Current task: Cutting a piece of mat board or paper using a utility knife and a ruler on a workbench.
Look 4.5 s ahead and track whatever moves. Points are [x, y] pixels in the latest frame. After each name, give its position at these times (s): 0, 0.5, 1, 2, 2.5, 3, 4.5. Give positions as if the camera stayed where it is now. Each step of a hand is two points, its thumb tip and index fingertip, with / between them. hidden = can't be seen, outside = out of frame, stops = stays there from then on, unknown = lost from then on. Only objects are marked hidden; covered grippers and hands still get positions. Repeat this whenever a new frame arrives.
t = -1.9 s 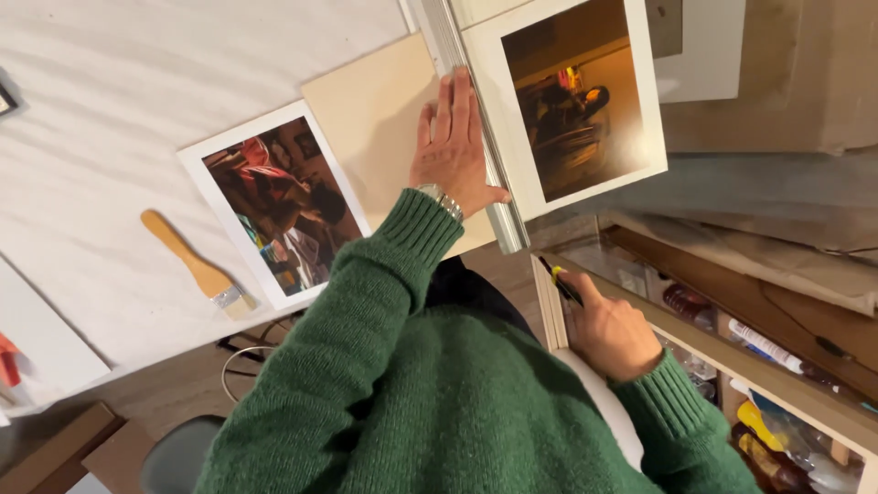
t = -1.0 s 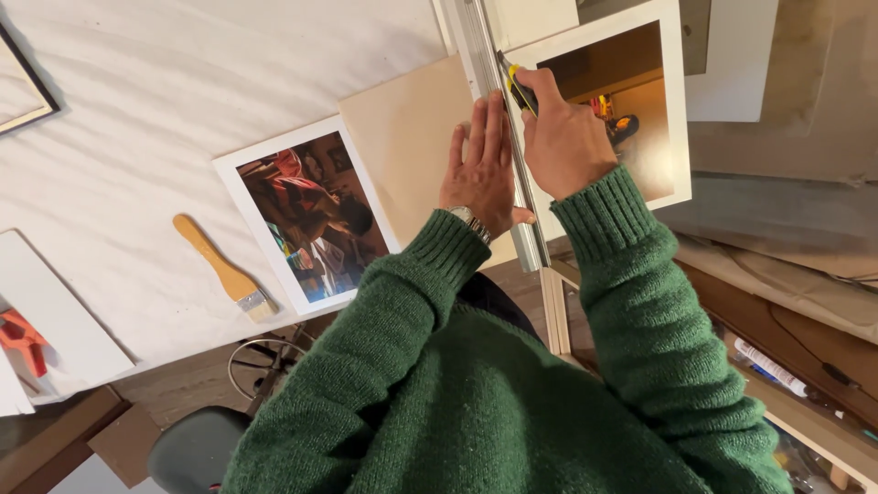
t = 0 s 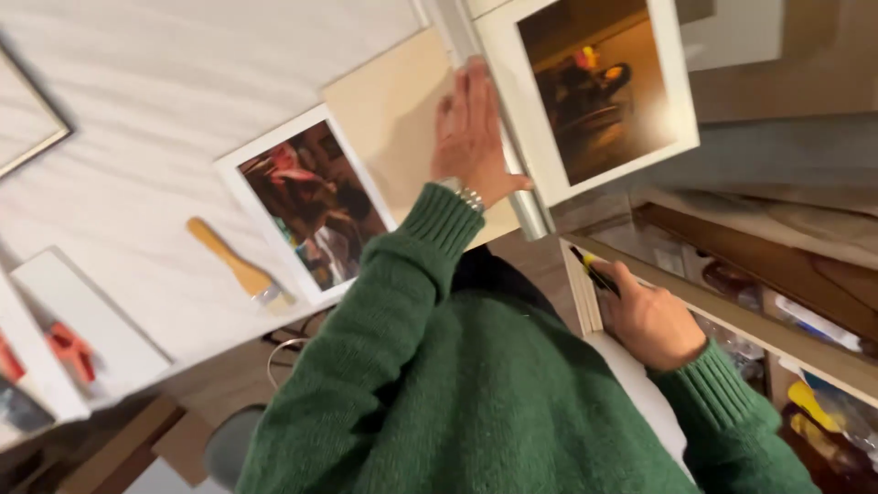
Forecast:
yellow and black utility knife: [595, 272] [512, 55] [504, 64] [593, 247] [627, 230] [780, 138] [734, 46]
long metal ruler: [499, 117] [487, 97] [487, 99] [486, 107] [512, 122] hidden hidden
stack of beige paper sheets: [394, 130] [394, 130] [394, 130] [394, 130] [394, 130] [394, 130] [440, 121]
amber portrait print with white border: [595, 85] [595, 85] [595, 85] [595, 85] [595, 85] [616, 57] [610, 98]
left hand: [531, 187]/[480, 80] [524, 189]/[478, 71] [526, 187]/[483, 73] [520, 179]/[464, 69] [488, 96]/[513, 67] unknown
right hand: [604, 312]/[593, 279] [519, 87]/[521, 42] [511, 93]/[508, 53] [563, 273]/[575, 260] [584, 245]/[598, 234] [718, 152]/[737, 147] [698, 65]/[706, 62]

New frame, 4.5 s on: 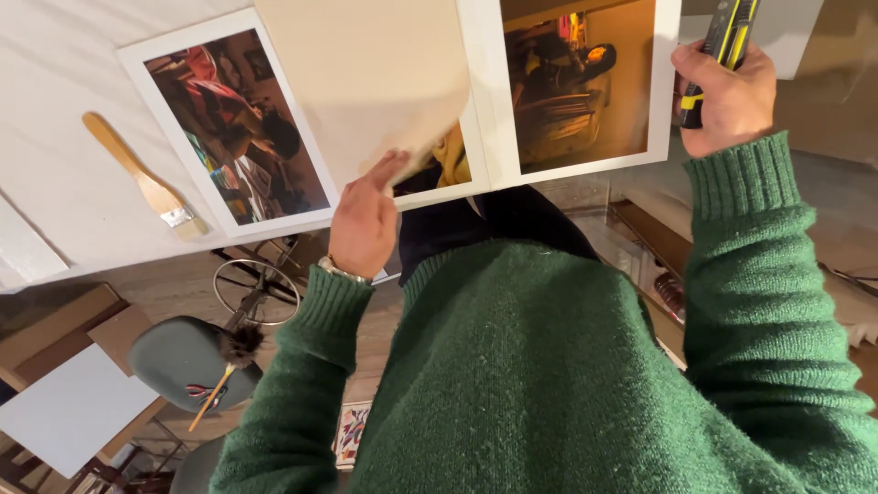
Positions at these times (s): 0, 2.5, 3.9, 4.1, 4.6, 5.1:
yellow and black utility knife: [724, 41] [759, 35] [750, 34] [754, 34] [751, 32] [746, 33]
amber portrait print with white border: [579, 80] [604, 53] [603, 60] stops
left hand: [385, 193]/[391, 167] outside [415, 177]/[418, 135] [415, 180]/[420, 139] stops
right hand: [681, 57]/[692, 56] [711, 58]/[728, 57] [703, 54]/[721, 49] [706, 53]/[725, 47] [704, 49]/[722, 44] [700, 48]/[718, 45]

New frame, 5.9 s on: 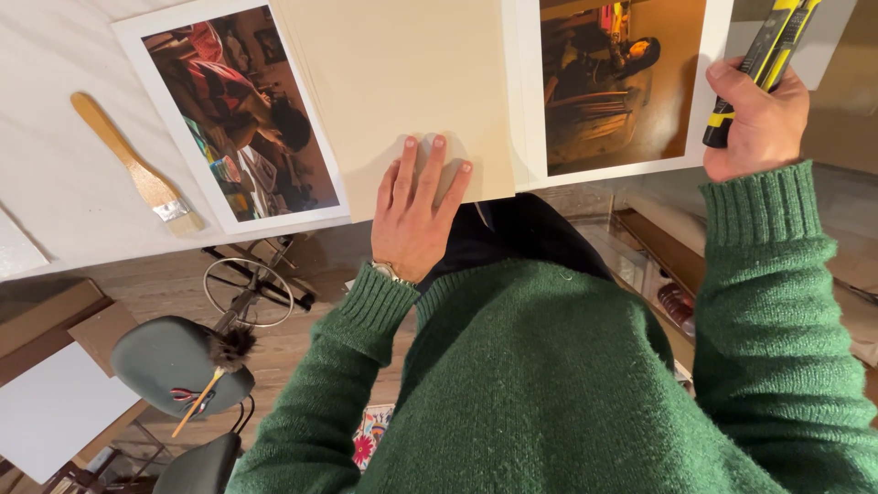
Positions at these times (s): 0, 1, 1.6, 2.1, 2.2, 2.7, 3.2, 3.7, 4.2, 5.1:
yellow and black utility knife: [767, 59] [764, 54] [579, 11] outside outside outside [621, 49] [535, 220] [554, 208] [552, 204]
stack of beige paper sheets: [398, 93] [399, 95] [405, 87] [411, 59] [417, 47] [412, 26] [430, 27] [447, 54] [438, 80] [448, 76]
amber portrait print with white border: [620, 80] [618, 75] [655, 20] [655, 20] [655, 20] [655, 20] [655, 20] [655, 20] [653, 37] [655, 41]
left hand: [444, 195]/[464, 160] [447, 197]/[460, 164] [448, 196]/[452, 153] outside outside outside outside outside outside outside
right hand: [719, 72]/[737, 69] [718, 66]/[733, 63] [540, 35]/[556, 24] [529, 3]/outside outside outside [563, 96]/[574, 89] [518, 230]/[541, 212] [527, 211]/[540, 216] [517, 211]/[533, 212]

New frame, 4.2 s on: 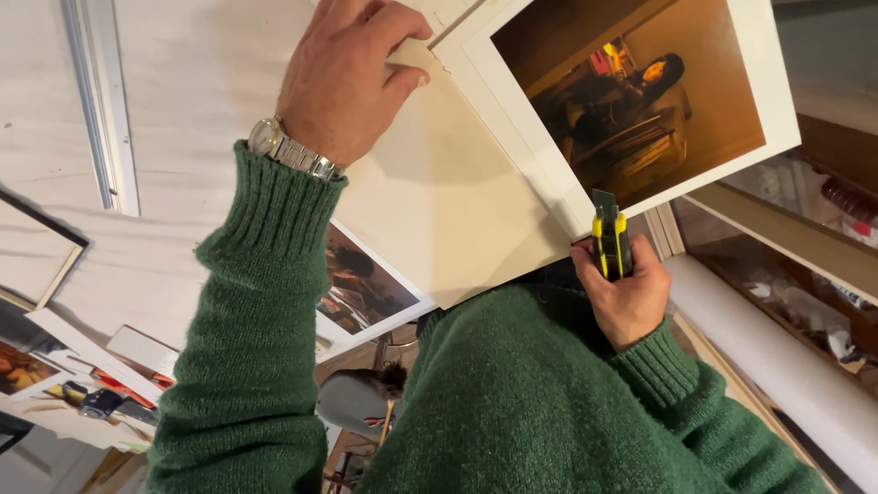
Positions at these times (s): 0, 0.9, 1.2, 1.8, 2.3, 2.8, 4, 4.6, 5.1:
yellow and black utility knife: [609, 239] [606, 233] [608, 230] [606, 230] [865, 113] outside outside outside [871, 16]
stack of beige paper sheets: [439, 192] [444, 191] [443, 192] [444, 190] [454, 183] [440, 162] [449, 159] [438, 154] [474, 129]
amber portrait print with white border: [628, 89] [633, 91] [632, 91] [630, 88] [624, 82] [649, 66] [654, 69] [641, 59] [678, 32]
left hand: [423, 78]/[416, 36] [417, 74]/[409, 33] [413, 71]/[408, 32] [414, 70]/[411, 32] [406, 139]/[379, 94] [544, 257]/[515, 196] [559, 268]/[545, 199] [572, 253]/[549, 181] [593, 244]/[570, 167]
right hand: [579, 253]/[597, 249] [569, 254]/[588, 248] [571, 252]/[589, 246] [570, 253]/[587, 246] [774, 131]/[793, 120] [798, 64]/[822, 46] [808, 26]/[847, 9] [806, 22]/[847, 25] [830, 56]/outside

